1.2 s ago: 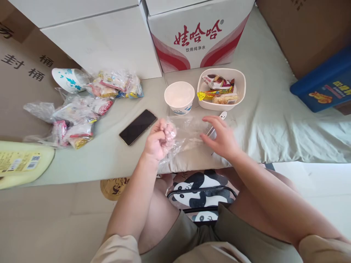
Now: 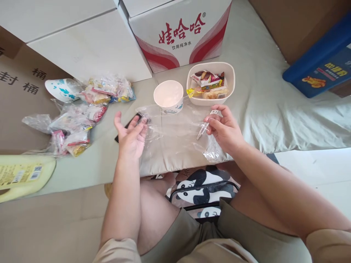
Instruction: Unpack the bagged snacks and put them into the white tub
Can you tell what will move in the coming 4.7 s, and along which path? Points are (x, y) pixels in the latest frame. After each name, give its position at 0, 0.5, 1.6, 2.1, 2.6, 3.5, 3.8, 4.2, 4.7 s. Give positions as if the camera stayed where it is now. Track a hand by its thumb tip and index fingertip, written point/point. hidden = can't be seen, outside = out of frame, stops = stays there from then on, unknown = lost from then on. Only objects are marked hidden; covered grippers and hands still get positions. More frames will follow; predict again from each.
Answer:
empty clear plastic bag: (178, 137) (178, 143) (178, 142) (174, 139) (171, 145) (188, 143) (187, 140) (184, 147) (184, 135)
left hand: (146, 125)/(122, 111) (151, 127)/(139, 115) (155, 131)/(149, 121) (152, 127)/(146, 119) (146, 133)/(145, 136) (169, 128)/(181, 122) (174, 126)/(172, 123) (173, 125)/(175, 128) (174, 121)/(175, 122)
right hand: (206, 119)/(212, 110) (210, 117)/(215, 109) (213, 112)/(215, 108) (202, 126)/(202, 117) (206, 127)/(205, 128) (190, 133)/(192, 135) (199, 130)/(198, 126) (196, 127)/(195, 120) (192, 133)/(194, 134)

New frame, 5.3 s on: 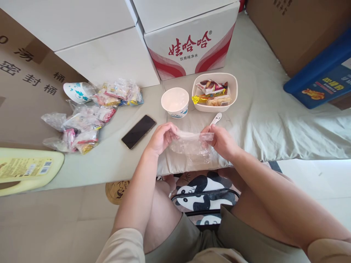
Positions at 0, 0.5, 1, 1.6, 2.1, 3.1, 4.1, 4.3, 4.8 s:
empty clear plastic bag: (190, 143) (191, 142) (191, 145) (191, 146) (191, 146) (185, 134) (191, 137) stops
left hand: (175, 125)/(174, 133) (181, 134)/(176, 131) (184, 136)/(180, 135) (185, 136)/(181, 135) (184, 137)/(181, 136) (186, 132)/(185, 129) (190, 133)/(188, 134) (190, 134)/(188, 134) (192, 136)/(189, 134)
right hand: (205, 127)/(202, 137) (198, 132)/(200, 137) (197, 135)/(198, 139) (196, 140)/(196, 139) (196, 141)/(196, 139) (196, 135)/(200, 138) (195, 137)/(196, 137) stops

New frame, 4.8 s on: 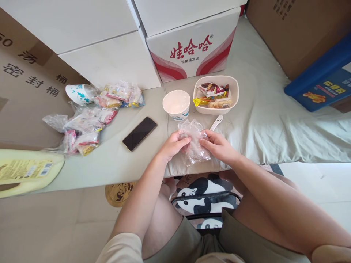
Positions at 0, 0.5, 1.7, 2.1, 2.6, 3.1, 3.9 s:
left hand: (193, 139)/(191, 137) (195, 141)/(194, 140) (192, 144)/(192, 146) (193, 144)/(192, 145) (189, 135)/(187, 129) (191, 137)/(189, 132) (191, 139)/(192, 136)
right hand: (196, 141)/(197, 140) (196, 143)/(196, 145) (195, 147)/(196, 149) (195, 146)/(196, 149) (196, 144)/(196, 145) (196, 144)/(195, 145) (195, 146)/(199, 150)

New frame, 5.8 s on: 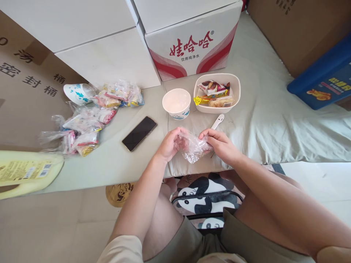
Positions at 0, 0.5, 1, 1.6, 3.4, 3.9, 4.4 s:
empty clear plastic bag: (194, 147) (193, 148) (192, 150) (193, 153) (175, 125) hidden hidden
left hand: (184, 126)/(186, 136) (190, 133)/(187, 138) (193, 139)/(189, 142) (196, 145)/(195, 141) (168, 120)/(167, 127) (177, 109)/(178, 107) (186, 89)/(186, 82)
right hand: (205, 140)/(200, 141) (204, 140)/(199, 140) (198, 144)/(196, 146) (200, 136)/(198, 149) (206, 136)/(206, 137) (198, 138)/(194, 141) (205, 137)/(199, 139)

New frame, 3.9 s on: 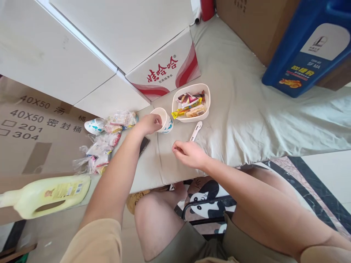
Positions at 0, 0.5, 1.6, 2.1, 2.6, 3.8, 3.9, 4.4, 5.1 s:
pink and yellow snack packets: (118, 119) hidden hidden hidden (119, 136) (166, 143) (163, 143) (166, 140) (158, 137)
clear plastic snack wrapping: hidden hidden hidden hidden (113, 133) (159, 145) (157, 144) (162, 143) (153, 139)
white utility knife: (196, 131) (196, 131) (196, 131) (196, 131) (196, 131) (188, 145) (184, 140) (167, 151) (168, 153)
left hand: (159, 127)/(159, 125) (160, 111)/(159, 105) unknown
right hand: (175, 151)/(173, 154) (180, 149)/(177, 151) (167, 177)/(171, 179) (167, 177)/(170, 179) (165, 177)/(161, 169) (197, 141)/(195, 137) (193, 143)/(194, 139) (176, 149)/(179, 153) (180, 151)/(186, 159)

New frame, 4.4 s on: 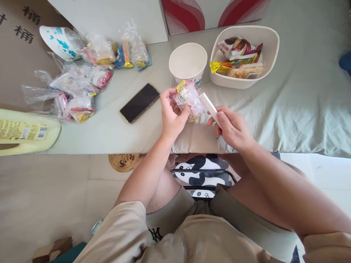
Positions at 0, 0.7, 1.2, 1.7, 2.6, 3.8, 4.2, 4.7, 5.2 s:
pink and yellow snack packets: (189, 99) (175, 92) (196, 116) (205, 111) (194, 120) (202, 127) (233, 113) (274, 24) (255, 53)
clear plastic snack wrapping: (190, 99) (174, 90) (194, 114) (194, 112) (183, 116) (194, 141) (192, 127) (193, 127) (187, 133)
white utility knife: (211, 110) (205, 114) (218, 102) stops
left hand: (191, 106)/(177, 89) (172, 96)/(159, 82) (186, 99)/(182, 105) (179, 108)/(178, 103) (172, 109)/(167, 113) (178, 104)/(173, 111) (157, 102)/(152, 110) (163, 86)/(158, 96) (160, 88)/(155, 96)
right hand: (216, 111)/(208, 120) (210, 117)/(210, 129) (208, 125)/(204, 109) (227, 112)/(224, 100) (206, 134)/(196, 131) (200, 142)/(197, 133) (221, 128)/(227, 114) (261, 34)/(281, 34) (241, 72)/(241, 64)

